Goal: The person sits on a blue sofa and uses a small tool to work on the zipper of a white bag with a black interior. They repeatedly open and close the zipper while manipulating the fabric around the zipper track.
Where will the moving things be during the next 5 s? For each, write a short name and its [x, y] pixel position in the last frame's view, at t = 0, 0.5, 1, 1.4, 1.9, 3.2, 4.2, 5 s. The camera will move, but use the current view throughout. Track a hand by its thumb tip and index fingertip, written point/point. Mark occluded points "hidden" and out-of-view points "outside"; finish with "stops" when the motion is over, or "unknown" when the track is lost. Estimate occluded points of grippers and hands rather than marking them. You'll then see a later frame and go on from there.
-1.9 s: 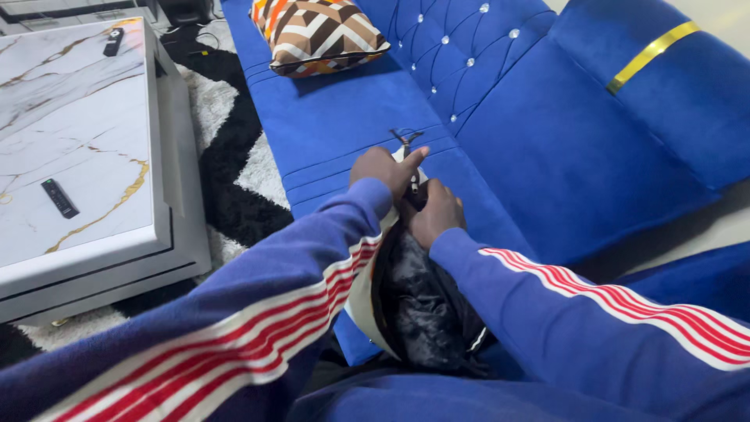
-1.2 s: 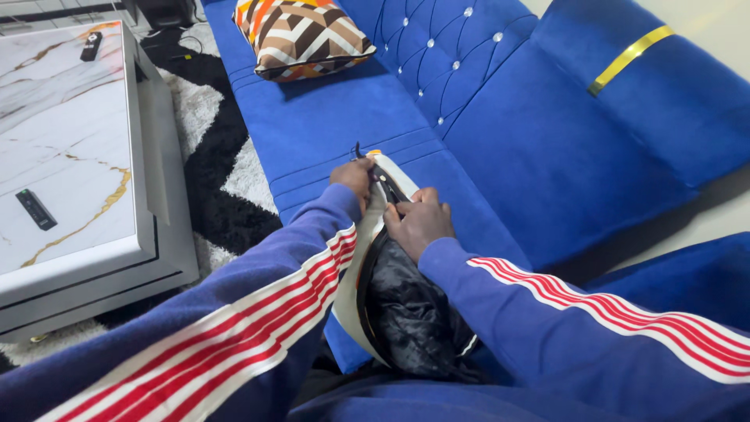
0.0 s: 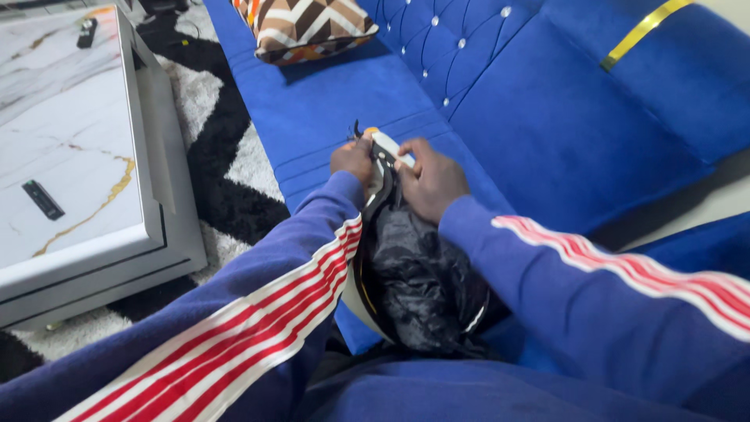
white zippered cushion cover with black interior: [408, 249] [406, 248] [406, 248] [404, 248] [404, 249] [401, 212] [417, 195] [412, 225]
left hand: [368, 137]/[375, 148] [368, 133]/[376, 146] [366, 133]/[374, 144] [367, 134]/[374, 146] [369, 135]/[374, 149] [375, 248]/[365, 251] [411, 198]/[406, 220] [413, 226]/[415, 227]
right hand: [396, 168]/[402, 156] [390, 167]/[393, 159] [392, 161]/[393, 150] [388, 167]/[392, 159] [403, 172]/[405, 166] [392, 246]/[403, 197] [376, 222]/[370, 225] [382, 259]/[370, 253]

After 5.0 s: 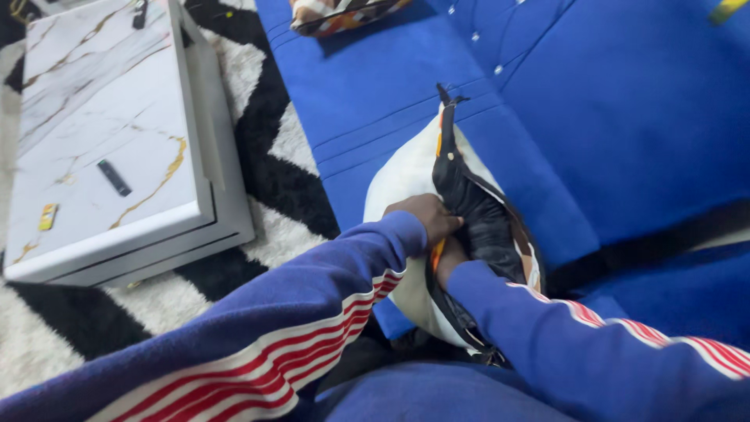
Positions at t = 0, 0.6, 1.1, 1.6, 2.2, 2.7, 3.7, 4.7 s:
white zippered cushion cover with black interior: [455, 223] [454, 226] [449, 230] [444, 250] [444, 245] [442, 235] [434, 247] [440, 264]
left hand: [456, 226]/[458, 225] [449, 226]/[434, 228] [460, 257]/[454, 252] [436, 135]/[416, 153] [418, 121]/[418, 130] [381, 115]/[395, 120] [433, 175]/[396, 166] [430, 137]/[422, 135]
right hand: [421, 258]/[408, 251] [456, 194]/[500, 159] [433, 189]/[475, 163] [429, 187]/[461, 171] [431, 190]/[450, 169] [416, 180]/[436, 181] [425, 193]/[442, 189] [423, 225]/[435, 212]

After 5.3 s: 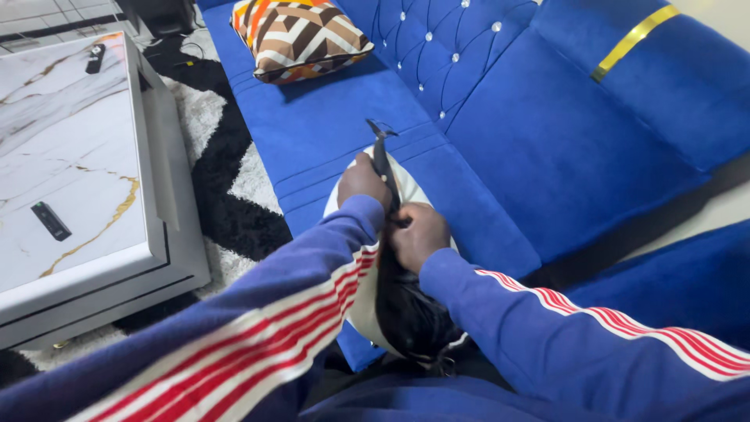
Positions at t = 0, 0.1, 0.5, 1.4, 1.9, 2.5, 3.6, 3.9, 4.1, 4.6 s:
left hand: [383, 174]/[369, 165] [386, 183]/[371, 174] [390, 190]/[366, 171] [383, 169]/[381, 179] [381, 181]/[379, 178] [391, 180]/[391, 177] [393, 190]/[394, 186] [393, 211]/[401, 200] [395, 206]/[383, 208] [398, 202]/[361, 193]
right hand: [388, 224]/[396, 219] [390, 222]/[397, 217] [385, 221]/[395, 204] [390, 221]/[406, 199] [393, 224]/[395, 207] [386, 222]/[398, 207] [385, 222]/[401, 209] [389, 222]/[405, 207] [389, 221]/[406, 202] [430, 224]/[453, 206]

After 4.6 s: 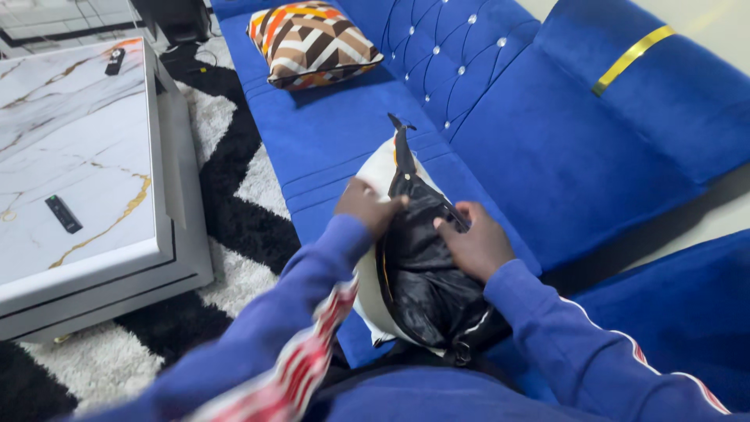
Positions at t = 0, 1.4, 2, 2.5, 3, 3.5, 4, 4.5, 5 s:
white zippered cushion cover with black interior: [420, 246] [408, 240] [410, 236] [411, 217] [405, 191] stops
left hand: [408, 196]/[372, 188] [382, 234]/[369, 234] [394, 211]/[379, 225] [376, 177]/[372, 185] [372, 168]/[364, 168] [368, 230]/[363, 239] [392, 254]/[383, 253] [380, 276]/[373, 275] [388, 234]/[388, 259]
right hand: [438, 218]/[460, 203] [429, 230]/[462, 207] [433, 220]/[451, 220] [439, 192]/[452, 199] [429, 187]/[447, 187] [413, 225]/[422, 224] [398, 229]/[399, 206] [399, 238]/[400, 231] [389, 251]/[390, 251]

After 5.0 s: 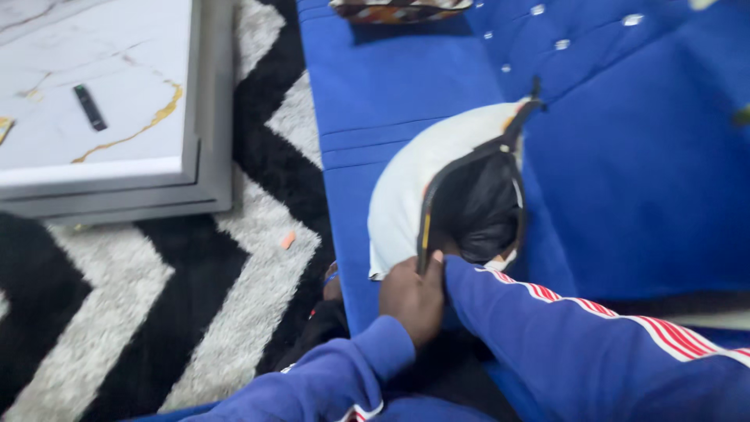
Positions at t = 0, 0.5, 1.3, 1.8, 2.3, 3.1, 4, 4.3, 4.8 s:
white zippered cushion cover with black interior: [451, 199] [455, 208] [459, 199] [459, 210] [459, 234] [473, 252] [466, 273] stops
left hand: [438, 253]/[432, 279] [451, 262]/[436, 283] [437, 172]/[437, 170] [460, 196]/[441, 185] [473, 204]/[459, 210] [481, 284]/[478, 276] [472, 209]/[450, 189] [470, 207]/[468, 192] [472, 219]/[469, 218]
right hand: [426, 254]/[427, 253] [419, 239]/[419, 239] [469, 253]/[448, 261] [491, 195]/[500, 183] [487, 195]/[487, 192] [471, 226]/[496, 231] [468, 238]/[490, 228] stops

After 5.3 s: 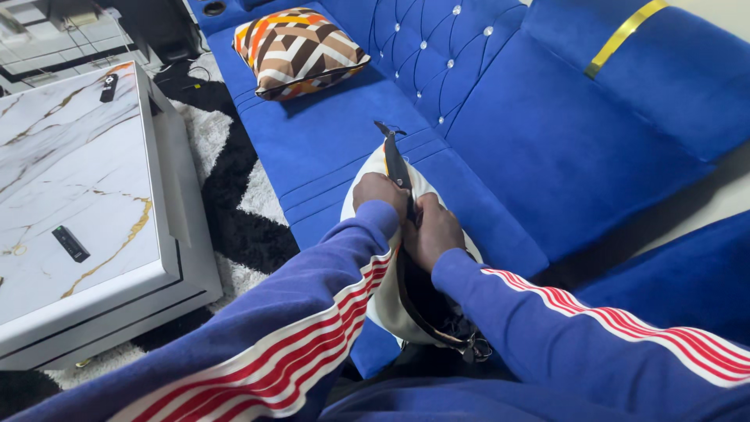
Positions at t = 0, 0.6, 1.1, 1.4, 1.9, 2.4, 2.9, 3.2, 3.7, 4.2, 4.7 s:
white zippered cushion cover with black interior: [410, 254] [415, 253] [416, 251] [416, 254] [415, 253] [413, 248] [411, 232] [398, 205] [394, 201] [398, 207] [398, 198]
left hand: [404, 190]/[396, 192] [401, 179]/[400, 173] [410, 206]/[410, 202] [402, 194]/[406, 190] [406, 231]/[412, 219] [395, 227]/[367, 224] [393, 241]/[384, 226] [378, 216]/[371, 202] [392, 203]/[356, 188] [374, 212]/[341, 209] [408, 212]/[345, 194]
right hand: [403, 220]/[419, 209] [408, 221]/[422, 208] [409, 221]/[425, 207] [407, 223]/[426, 210] [412, 223]/[427, 205] [431, 220]/[461, 205] [443, 220]/[437, 215] [435, 190]/[433, 194] [429, 199]/[446, 219] [445, 197]/[452, 200] [426, 218]/[434, 214]

